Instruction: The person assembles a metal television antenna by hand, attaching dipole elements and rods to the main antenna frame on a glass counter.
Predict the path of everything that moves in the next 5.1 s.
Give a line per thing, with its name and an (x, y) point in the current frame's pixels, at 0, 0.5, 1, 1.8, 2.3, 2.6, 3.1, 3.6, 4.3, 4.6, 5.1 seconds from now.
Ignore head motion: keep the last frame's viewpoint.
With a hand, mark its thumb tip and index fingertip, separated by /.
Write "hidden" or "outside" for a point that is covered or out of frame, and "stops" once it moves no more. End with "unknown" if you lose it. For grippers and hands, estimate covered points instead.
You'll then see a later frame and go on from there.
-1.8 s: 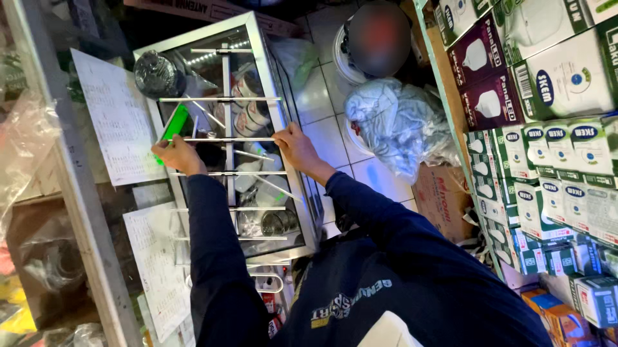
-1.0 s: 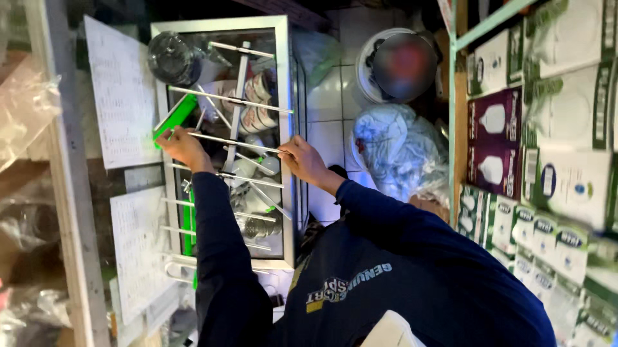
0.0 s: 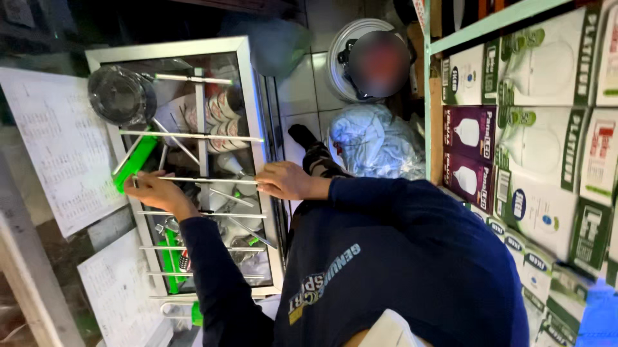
metal TV antenna with green junction box: (205, 213) (204, 215) (208, 215) (194, 239) (208, 201) (213, 203) (210, 228) (204, 242) stops
left hand: (137, 173)/(131, 172) (138, 174)/(133, 173) (152, 183)/(130, 180) (169, 209)/(145, 220) (217, 133)/(204, 128) (219, 137)/(208, 132) (214, 170)/(176, 179) (225, 187)/(207, 178) (222, 201)/(210, 195) (216, 203)/(199, 199) (182, 221)/(176, 221)
right hand: (260, 188)/(259, 179) (266, 191)/(259, 183) (267, 188)/(258, 180) (212, 135)/(198, 121) (223, 118)/(206, 107) (227, 123)/(207, 112) (227, 132)/(202, 116) (226, 138)/(193, 131) (218, 164)/(196, 165) (219, 170)/(201, 173) (226, 164)/(203, 163)

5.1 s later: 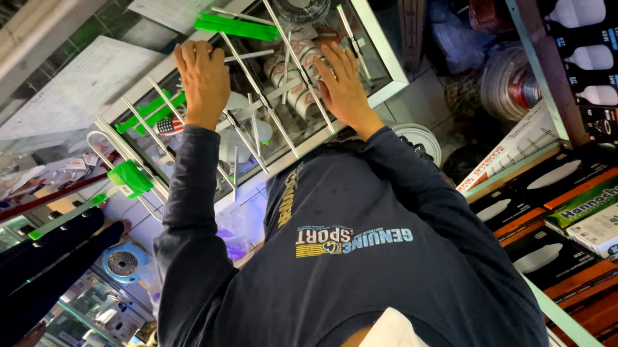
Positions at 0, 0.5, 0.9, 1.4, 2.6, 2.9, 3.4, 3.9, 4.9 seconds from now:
metal TV antenna with green junction box: (232, 118) (232, 118) (232, 118) (255, 111) (269, 128) (274, 123) (317, 84) (321, 99) (276, 115)
left hand: (223, 66)/(219, 59) (260, 100)/(254, 88) (275, 143)/(265, 136) (270, 131)/(265, 120) (268, 114)/(254, 94) (275, 114)/(262, 95) (323, 85)/(312, 59) (308, 105)/(308, 74) (270, 88)/(281, 72)
right hand: (322, 82)/(315, 59) (336, 73)/(331, 49) (334, 82)/(330, 63) (286, 138)/(286, 133) (320, 138)/(323, 134) (335, 139)/(335, 131) (377, 148)/(384, 140) (360, 144)/(369, 135) (353, 158)/(360, 154)

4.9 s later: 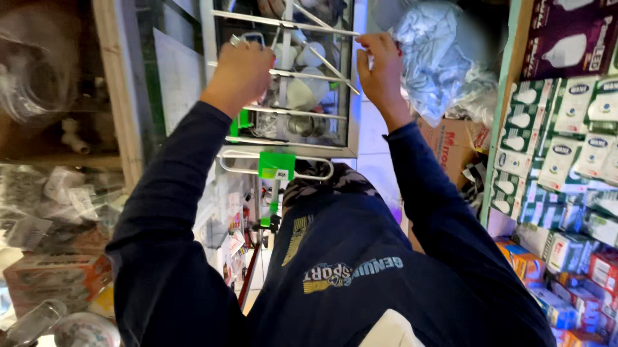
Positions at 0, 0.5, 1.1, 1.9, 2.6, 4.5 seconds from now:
metal TV antenna with green junction box: (285, 74) (293, 78) (295, 85) (305, 58) (293, 95) outside
left hand: (267, 77)/(263, 60) (261, 78)/(256, 58) (282, 81)/(260, 67) (310, 104)/(296, 81) (296, 123)/(287, 121) outside
right hand: (360, 53)/(360, 43) (316, 37)/(321, 34) (321, 42)/(325, 36) (331, 49)/(335, 46) (330, 56)/(333, 52) unknown

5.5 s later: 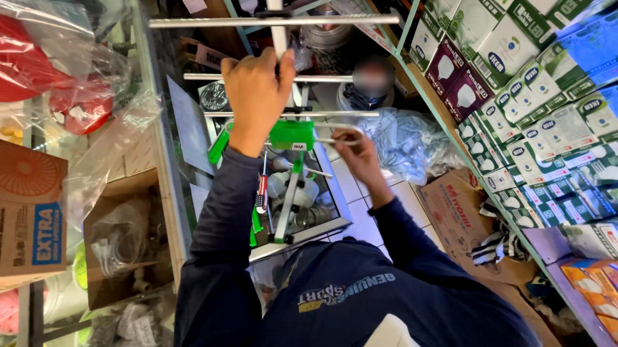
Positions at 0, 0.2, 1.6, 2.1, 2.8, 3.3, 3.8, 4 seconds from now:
metal TV antenna with green junction box: (288, 77) (278, 76) (310, 90) (312, 89) (309, 94) (315, 97) (316, 97) (321, 97)
small green end cap: hidden (386, 110) hidden hidden outside outside outside outside
left hand: (290, 51)/(275, 72) (277, 50)/(265, 69) (319, 70)/(308, 66) (320, 71)/(309, 64) (321, 93)/(312, 92) (329, 110)/(317, 112) stops
right hand: (338, 148)/(339, 132) (384, 123)/(385, 105) outside outside outside outside outside outside

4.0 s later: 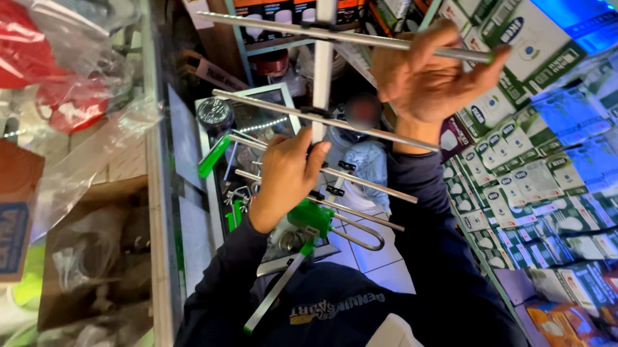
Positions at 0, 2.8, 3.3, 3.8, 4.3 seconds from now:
metal TV antenna with green junction box: (318, 130) (346, 118) (361, 145) (364, 132) (358, 106)
left hand: (328, 143)/(315, 144) (229, 167)/(225, 173) (284, 226)/(282, 217) (303, 203)/(302, 196) (300, 202)/(300, 200)
right hand: (510, 58)/(417, 63) (336, 170)/(338, 173) (344, 178)/(345, 190) (346, 182)/(351, 192) (340, 180)/(345, 190)

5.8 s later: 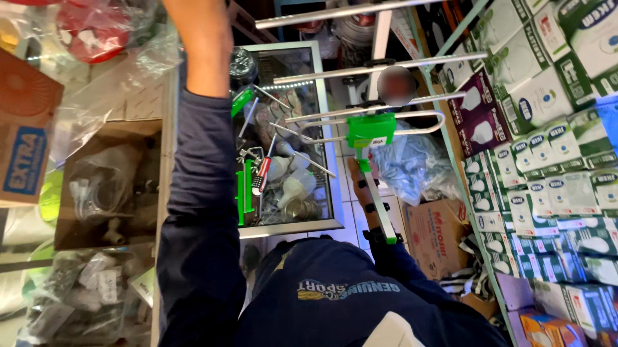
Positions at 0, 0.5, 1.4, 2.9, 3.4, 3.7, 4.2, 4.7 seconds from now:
metal TV antenna with green junction box: (378, 66) (383, 64) (381, 74) (394, 62) (391, 61) (395, 61) (391, 61) (390, 57)
right hand: (353, 158)/(357, 170) (349, 159)/(354, 171) (354, 168)/(360, 182) (352, 182)/(360, 195) (351, 181)/(356, 193) stops

